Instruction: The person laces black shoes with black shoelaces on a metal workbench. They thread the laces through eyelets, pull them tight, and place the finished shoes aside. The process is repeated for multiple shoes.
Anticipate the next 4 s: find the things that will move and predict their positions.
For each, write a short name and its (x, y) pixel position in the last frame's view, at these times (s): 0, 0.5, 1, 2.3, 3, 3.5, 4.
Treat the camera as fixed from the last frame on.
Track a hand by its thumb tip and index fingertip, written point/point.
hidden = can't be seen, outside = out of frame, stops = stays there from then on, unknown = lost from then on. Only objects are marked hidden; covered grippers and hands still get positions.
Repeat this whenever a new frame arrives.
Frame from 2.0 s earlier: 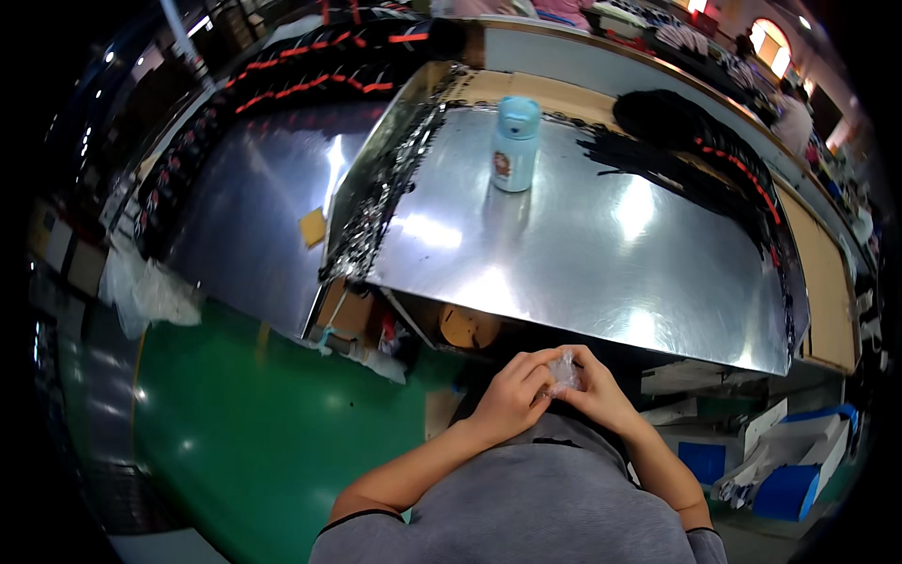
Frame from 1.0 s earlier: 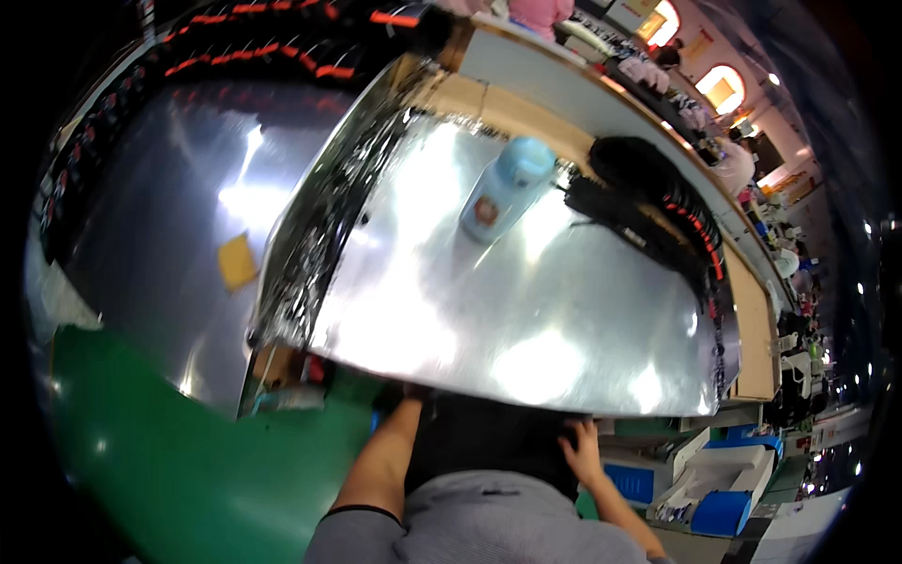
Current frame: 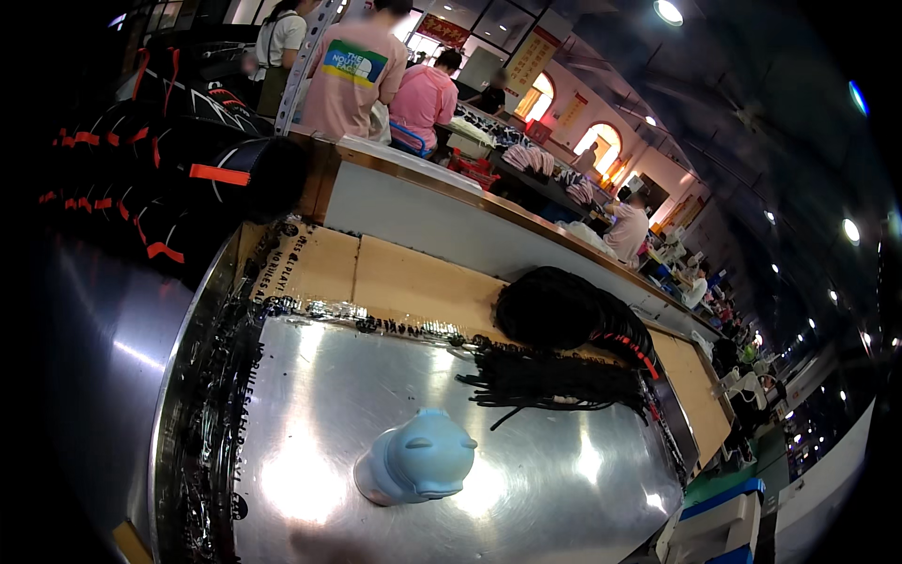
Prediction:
light blue water bottle: (413, 460) (413, 460) (413, 460) (413, 460) (393, 457) (332, 265) (319, 216)
left hand: (377, 507)/(361, 494) (380, 504)/(363, 487) (380, 503)/(362, 481) outside (400, 455)/(384, 383) (333, 254)/(324, 188) (320, 203)/(314, 158)
right hand: outside outside/(560, 561) outside outside outside (586, 442)/(580, 433) (562, 417)/(556, 406)

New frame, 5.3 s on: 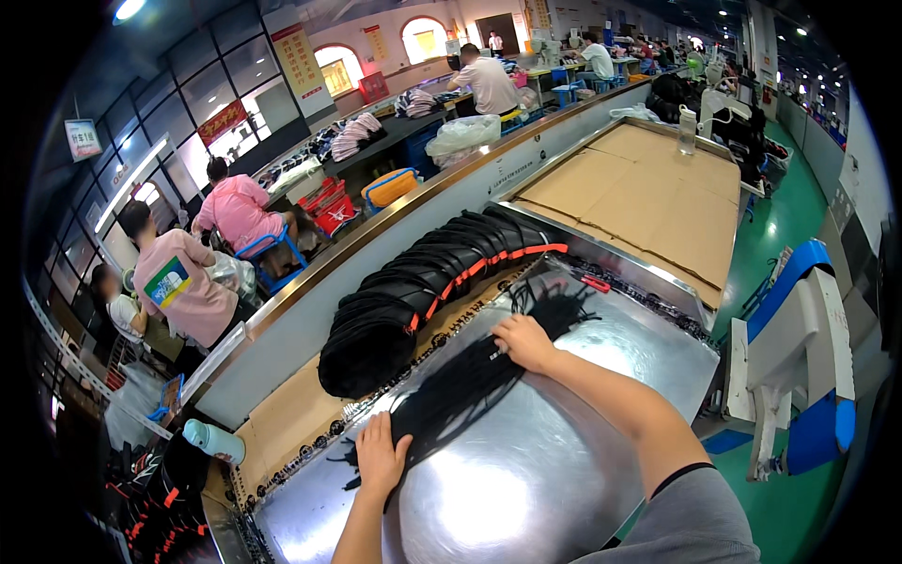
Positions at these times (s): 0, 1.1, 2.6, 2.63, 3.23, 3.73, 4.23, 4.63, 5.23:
bundle of black shoelaces: (465, 381) (508, 457) stops
stack of black shoe uppers with orange tabs: (427, 282) (429, 277) (416, 376) stops
black shoe upper with orange tab: hidden hidden (306, 538) (306, 552) outside outside outside outside outside
small metal lacing awl: (498, 352) hidden (437, 497) (435, 495) hidden hidden outside outside outside
left hand: (409, 437)/(384, 413) (382, 305)/(392, 308) (303, 535)/(325, 531) (309, 553)/(328, 545) outside outside outside outside outside
right hand: (501, 344)/(496, 334) (518, 225)/(534, 226) (438, 498)/(439, 490) (438, 497)/(438, 489) outside outside outside outside outside

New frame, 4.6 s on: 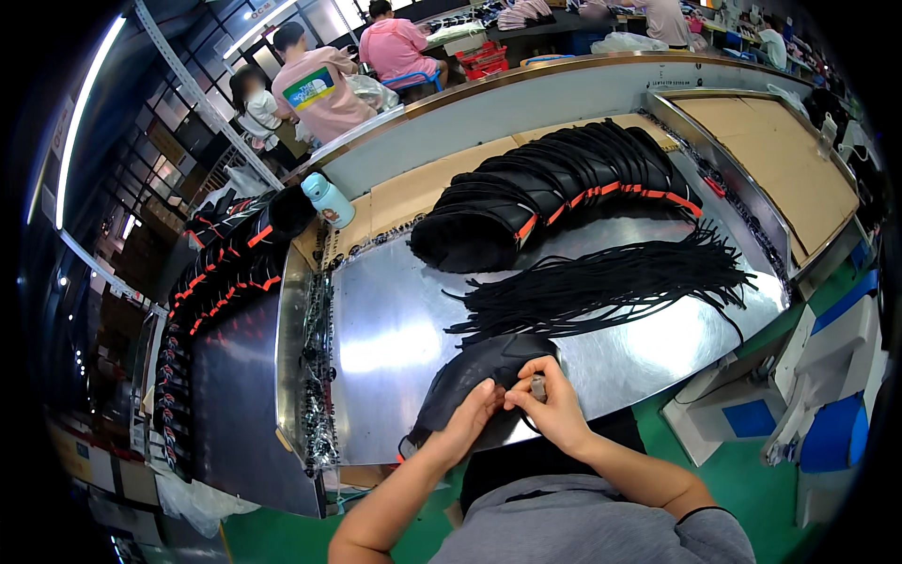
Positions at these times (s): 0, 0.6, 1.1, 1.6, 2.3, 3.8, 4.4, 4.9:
black shoe upper with orange tab: (476, 388) (481, 392) (473, 392) (472, 442) (487, 405) (500, 396) stops
single black shoelace: (527, 422) (523, 404) (524, 418) (531, 422) (539, 427) (552, 427) (540, 339) (556, 350)
small metal lacing awl: (538, 385) (528, 398) (526, 403) (553, 369) (581, 331) (604, 424) (553, 353) (558, 376)
left hand: (487, 382)/(505, 377) (506, 400)/(504, 382) (503, 400)/(495, 381) (510, 417)/(507, 394) (506, 412)/(505, 391) (507, 416)/(507, 401) (528, 393)/(516, 389) (529, 386)/(508, 390)
right hand: (509, 391)/(521, 375) (533, 412)/(536, 392) (538, 413)/(532, 396) (526, 423)/(522, 411) (561, 336)/(566, 339) (576, 431)/(586, 433) (533, 354)/(531, 345) (560, 382)/(562, 373)

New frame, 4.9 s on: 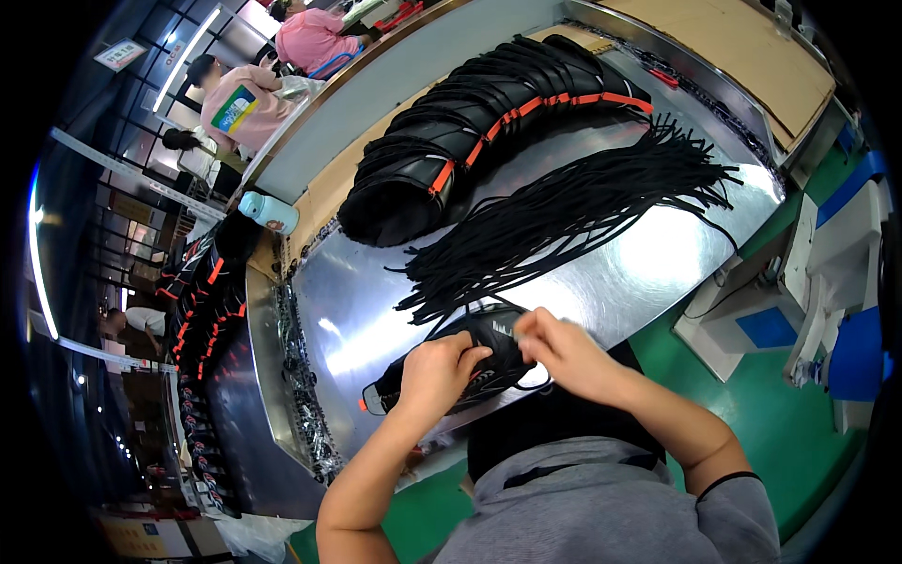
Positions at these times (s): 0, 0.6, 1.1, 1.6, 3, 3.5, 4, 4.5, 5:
black shoe upper with orange tab: (458, 360) (457, 356) (463, 360) (447, 363) (438, 365) (428, 370) (435, 356) (500, 342) (494, 329)
single black shoelace: (507, 305) (519, 306) (554, 312) (522, 347) (521, 370) (509, 374) (503, 387) (324, 361) (546, 357)
small metal lacing awl: (516, 333) hidden hidden hidden hidden hidden hidden (603, 302) (598, 273)
left hand: (488, 350)/(468, 358) (489, 352)/(471, 354) (476, 373)/(476, 358) (484, 411)/(495, 390) (507, 352)/(511, 355) (492, 327)/(498, 323) (455, 343)/(455, 342) (237, 350)/(235, 350) (484, 375)/(480, 369)
right hand: (519, 340)/(522, 328) (514, 372)/(517, 359) (496, 371)/(488, 344) (544, 310)/(547, 299) (526, 329)/(537, 297) (525, 338)/(537, 339) (509, 356)/(531, 334) (575, 330)/(582, 309) (572, 278)/(569, 259)

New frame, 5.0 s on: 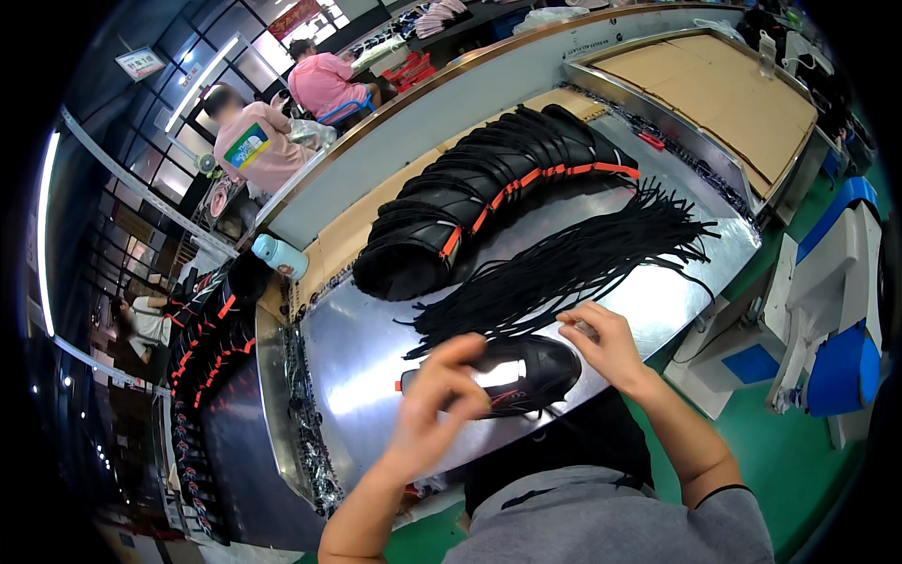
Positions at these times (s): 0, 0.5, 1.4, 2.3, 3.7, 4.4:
black shoe upper with orange tab: (496, 376) (484, 392) (505, 389) (500, 403) (483, 396) (482, 394)
single black shoelace: (538, 399) (532, 390) (533, 377) (535, 397) (348, 396) (520, 381)
small metal lacing awl: (584, 329) (540, 353) (541, 392) (532, 407) hidden hidden
left hand: (487, 414)/(484, 409) (479, 367)/(487, 386) (516, 381)/(524, 395) (524, 415)/(519, 403) (245, 429)/(235, 422) (490, 411)/(481, 408)
right hand: (561, 333)/(559, 317) (515, 363)/(515, 353) (524, 397)/(537, 358) (544, 415)/(552, 407) (511, 347)/(514, 333) (543, 372)/(537, 357)

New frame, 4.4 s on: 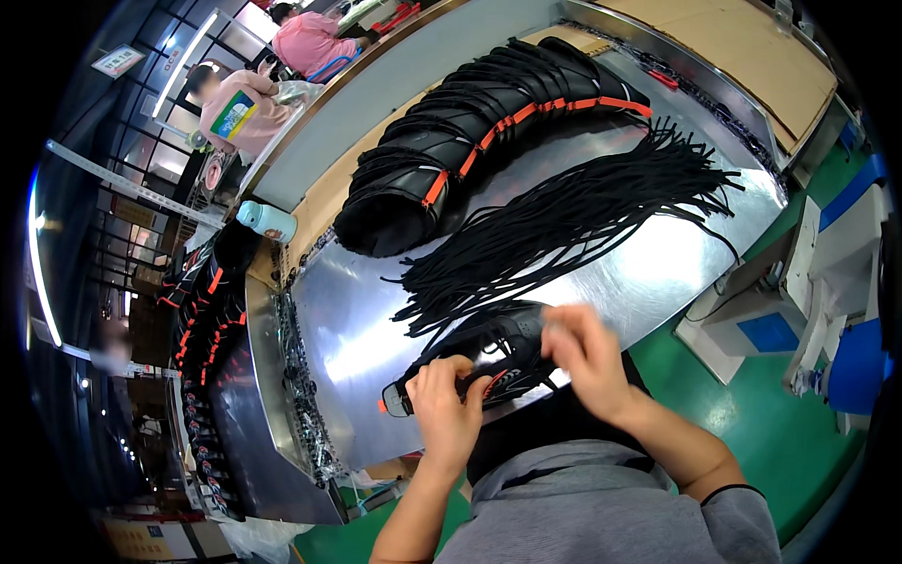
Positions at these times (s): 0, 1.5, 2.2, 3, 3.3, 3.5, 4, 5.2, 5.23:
black shoe upper with orange tab: (476, 361) (487, 370) (478, 385) (483, 371) (484, 358) (489, 352) (493, 360) (470, 320) (470, 321)
single black shoelace: (516, 352) hidden (514, 389) (502, 398) (507, 367) (509, 348) (501, 351) (492, 348) (502, 369)
small metal lacing awl: hidden (504, 379) (515, 351) hidden hidden hidden hidden hidden hidden
left hand: (487, 380)/(476, 376) (497, 413)/(500, 407) (502, 387)/(477, 369) (493, 388)/(480, 374) (473, 369)/(461, 344) (483, 349)/(461, 332) (443, 375)/(434, 359) (479, 362)/(469, 362) (479, 361)/(468, 360)
right hand: (546, 338)/(539, 319) (511, 391)/(501, 379) (495, 372)/(497, 364) (511, 392)/(496, 358) (531, 341)/(512, 306) (536, 329)/(532, 311) (525, 308)/(525, 299) (506, 411)/(505, 405) (511, 433)/(506, 427)

